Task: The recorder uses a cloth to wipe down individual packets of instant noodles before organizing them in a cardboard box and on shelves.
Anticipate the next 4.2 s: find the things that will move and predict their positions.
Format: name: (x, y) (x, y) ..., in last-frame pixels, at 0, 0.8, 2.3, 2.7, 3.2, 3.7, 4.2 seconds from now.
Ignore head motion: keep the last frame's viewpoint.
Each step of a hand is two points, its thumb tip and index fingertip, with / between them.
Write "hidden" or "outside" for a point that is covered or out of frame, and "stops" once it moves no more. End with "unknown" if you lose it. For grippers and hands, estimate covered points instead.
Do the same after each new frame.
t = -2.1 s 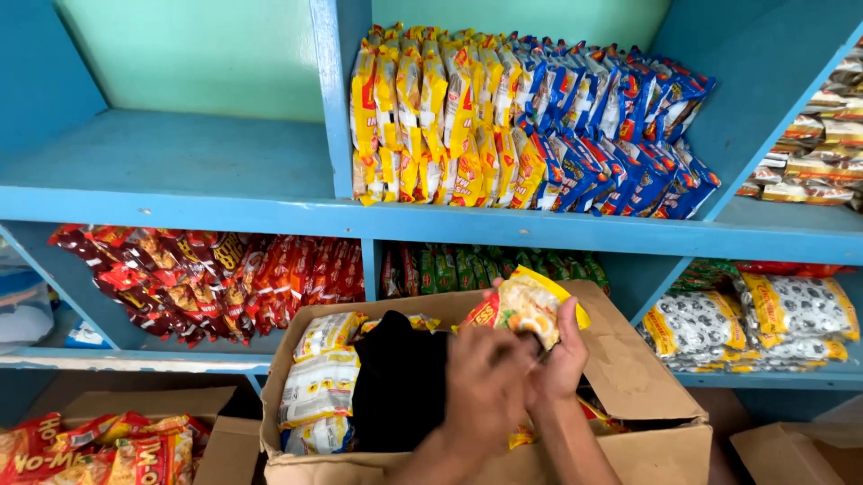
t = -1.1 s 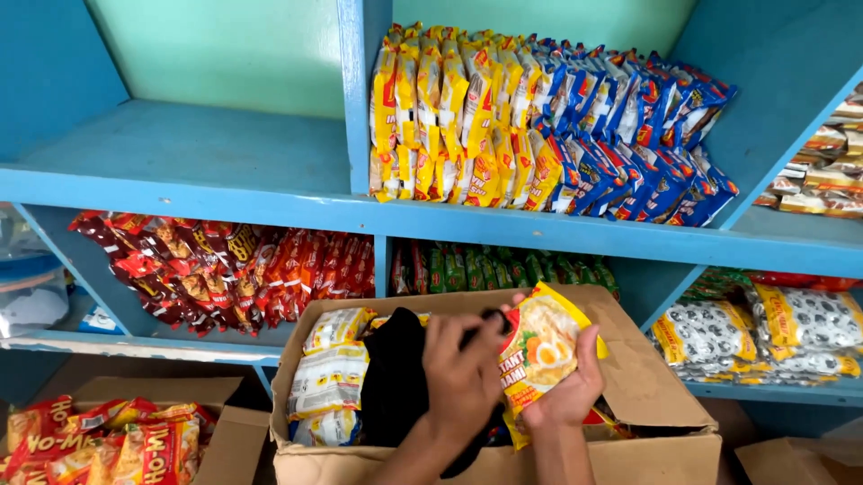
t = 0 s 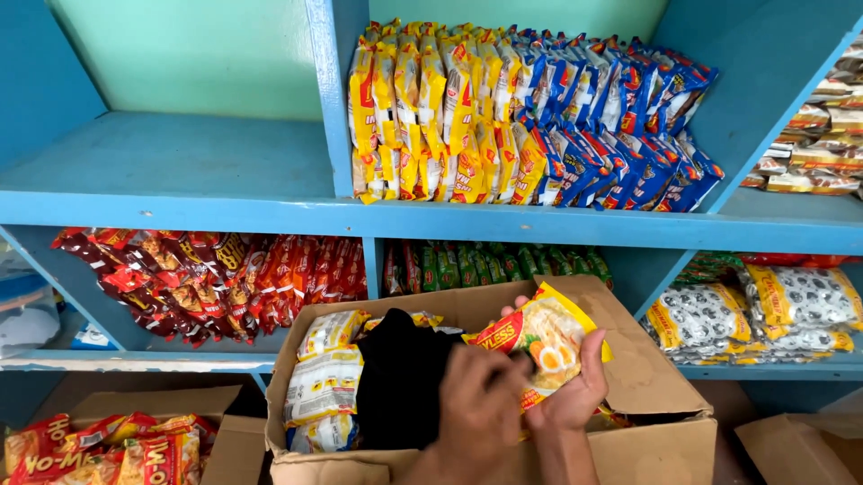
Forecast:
yellow instant noodle packet: (543, 345) (542, 338) (532, 337) (540, 353) (552, 350) (559, 355) (545, 362)
left hand: (515, 381)/(528, 362) (528, 374)/(540, 353) (534, 367)/(549, 353) (532, 334)/(540, 323) (549, 342)/(556, 336) (545, 341)/(558, 339) (535, 328)/(540, 312)
right hand: (602, 330)/(540, 296) (605, 339)/(522, 305) (585, 346)/(522, 309) (583, 342)/(524, 323) (586, 339)/(522, 309) (585, 338)/(527, 306) (576, 340)/(524, 307)

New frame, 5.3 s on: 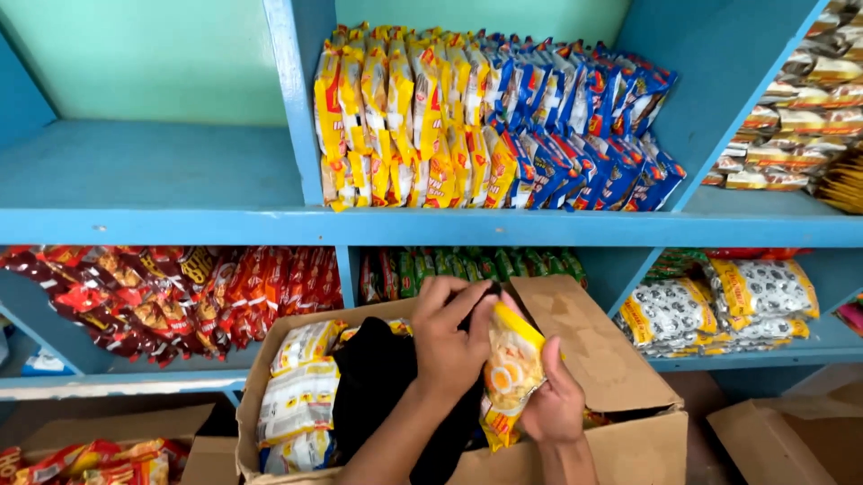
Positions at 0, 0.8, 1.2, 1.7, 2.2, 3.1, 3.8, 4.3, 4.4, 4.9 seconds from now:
black cloth: (378, 387) (387, 380) (385, 387) (381, 386) (381, 384) (419, 408) (394, 381) stops
yellow instant noodle packet: (512, 361) (540, 338) (526, 337) (529, 331) (528, 333) (447, 266) (510, 336) (504, 351) (500, 354) (514, 352)
left hand: (496, 314)/(504, 296) (522, 378)/(527, 339) (472, 339)/(468, 320) (476, 332)/(466, 306) (492, 320)/(491, 296) (475, 329)/(486, 308) (487, 284)/(480, 286) (478, 275)/(469, 308) (461, 272)/(463, 304) (504, 287)/(487, 302)
right hand: (552, 334)/(503, 304) (593, 334)/(537, 297) (597, 327)/(547, 297) (547, 329)/(515, 300) (517, 347)/(504, 326) (553, 327)/(482, 335) (539, 331)/(506, 324) (525, 323)/(498, 345) (527, 335)/(501, 350) (537, 333)/(508, 338)

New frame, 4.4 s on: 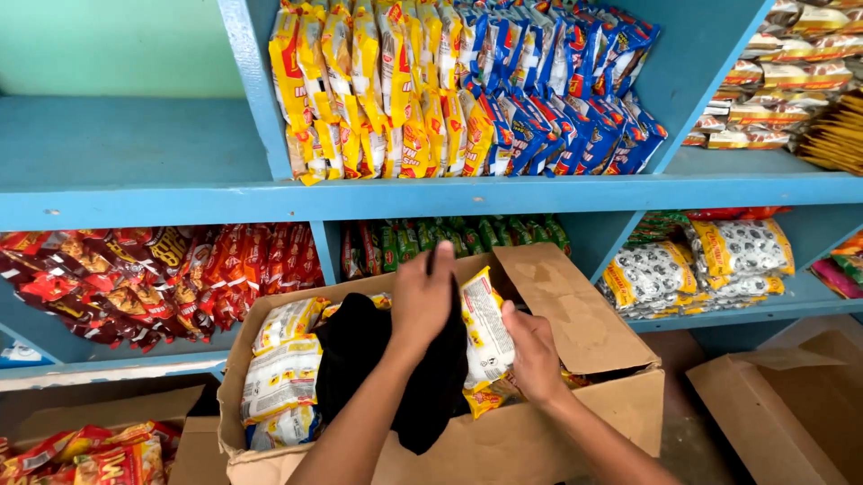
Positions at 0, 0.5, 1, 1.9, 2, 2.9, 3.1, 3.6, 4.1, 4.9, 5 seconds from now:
black cloth: (367, 357) (372, 360) (379, 359) (397, 387) (404, 382) (367, 364) (366, 359) (362, 366) (356, 359) (367, 362) (363, 362)
yellow instant noodle packet: (485, 330) (500, 328) (498, 332) (509, 300) (496, 297) (505, 317) (508, 312) (505, 298) (475, 312) (490, 327) (511, 302)
left hand: (444, 248)/(446, 281) (488, 262)/(471, 277) (485, 256)/(473, 277) (472, 275)/(469, 287) (460, 262)/(455, 280) (480, 266)/(456, 247) (484, 280)/(466, 246) (498, 288)/(464, 253) (449, 246)/(428, 254) (468, 252)/(456, 252) (497, 286)/(471, 253)
right hand: (513, 310)/(486, 326) (523, 308)/(494, 313) (523, 303)/(498, 328) (562, 276)/(533, 265) (556, 277)/(526, 267) (534, 290)/(512, 292) (530, 281)/(506, 297) (523, 287)/(505, 280) (521, 276)/(488, 275) (518, 281)/(503, 297) (521, 282)/(504, 290)

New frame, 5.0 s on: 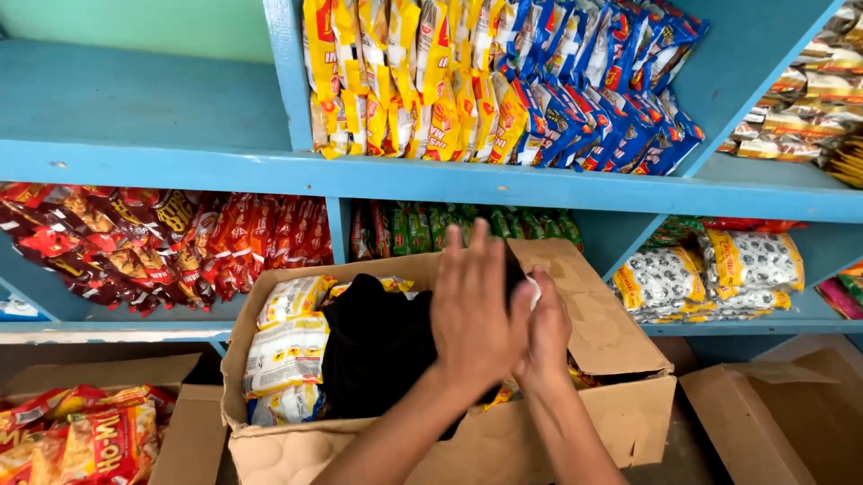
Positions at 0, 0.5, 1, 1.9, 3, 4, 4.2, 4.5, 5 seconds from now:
black cloth: (380, 345) (386, 346) (385, 344) (384, 346) (407, 368) (369, 344) (364, 347) (365, 344) (371, 346)
yellow instant noodle packet: (530, 292) (537, 280) (526, 284) (536, 289) (506, 307) (475, 263) (488, 286) (510, 302) (529, 296)
left hand: (526, 275)/(497, 239) (533, 296)/(508, 237) (541, 304)/(520, 240) (533, 303)/(491, 245) (470, 262)/(472, 266) (503, 313)/(507, 299) (495, 331)/(500, 313) (483, 317)/(461, 288) (524, 315)/(515, 259)
right hand: (543, 273)/(524, 280) (554, 265)/(542, 280) (540, 286)/(531, 269) (554, 289)/(541, 281) (581, 266)/(546, 274) (529, 291)/(515, 281) (544, 293)/(533, 282) (558, 293)/(546, 281) (565, 284)/(543, 297)

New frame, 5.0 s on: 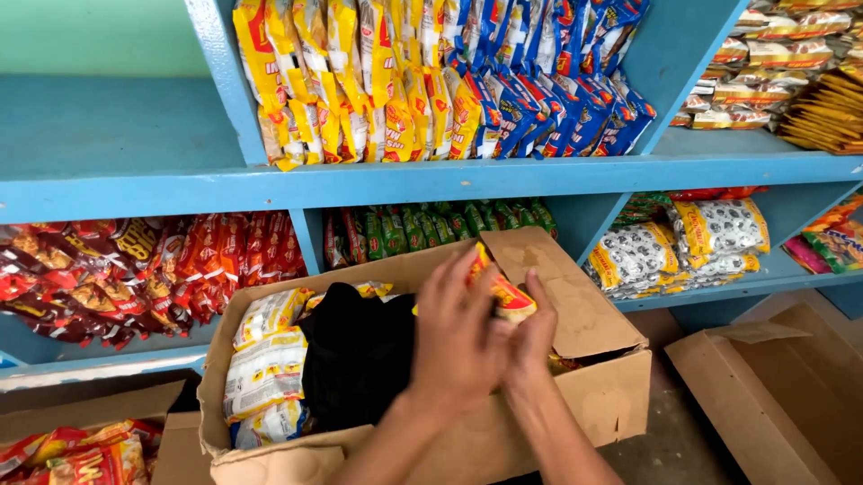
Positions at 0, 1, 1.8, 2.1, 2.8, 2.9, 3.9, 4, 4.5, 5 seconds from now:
yellow instant noodle packet: (499, 294) (506, 308) (443, 37) (432, 48) (419, 47) (416, 30) stops
left hand: (488, 314)/(479, 260) (450, 275)/(445, 227) (432, 11)/outside (431, 35)/outside (382, 81)/outside (379, 68)/outside (369, 60)/outside (372, 60)/outside (358, 52)/outside (365, 54)/outside
right hand: (538, 279)/(518, 294) (548, 256)/(539, 268) (434, 97)/(458, 21) (414, 104)/(430, 18) (407, 101)/(428, 11) (414, 110)/outside (398, 115)/outside (386, 106)/outside (372, 11)/outside (371, 15)/outside

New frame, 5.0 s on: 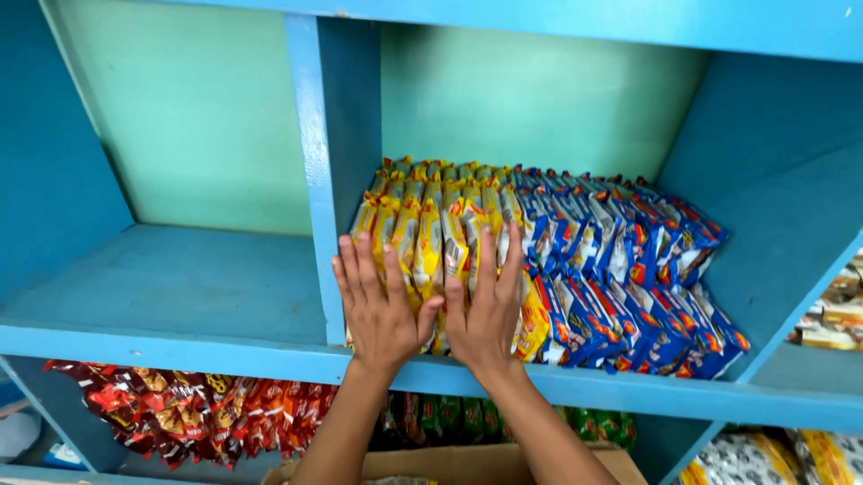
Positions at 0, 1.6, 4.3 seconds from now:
left hand: (443, 300)/(391, 243) outside outside
right hand: (450, 278)/(479, 227) outside outside

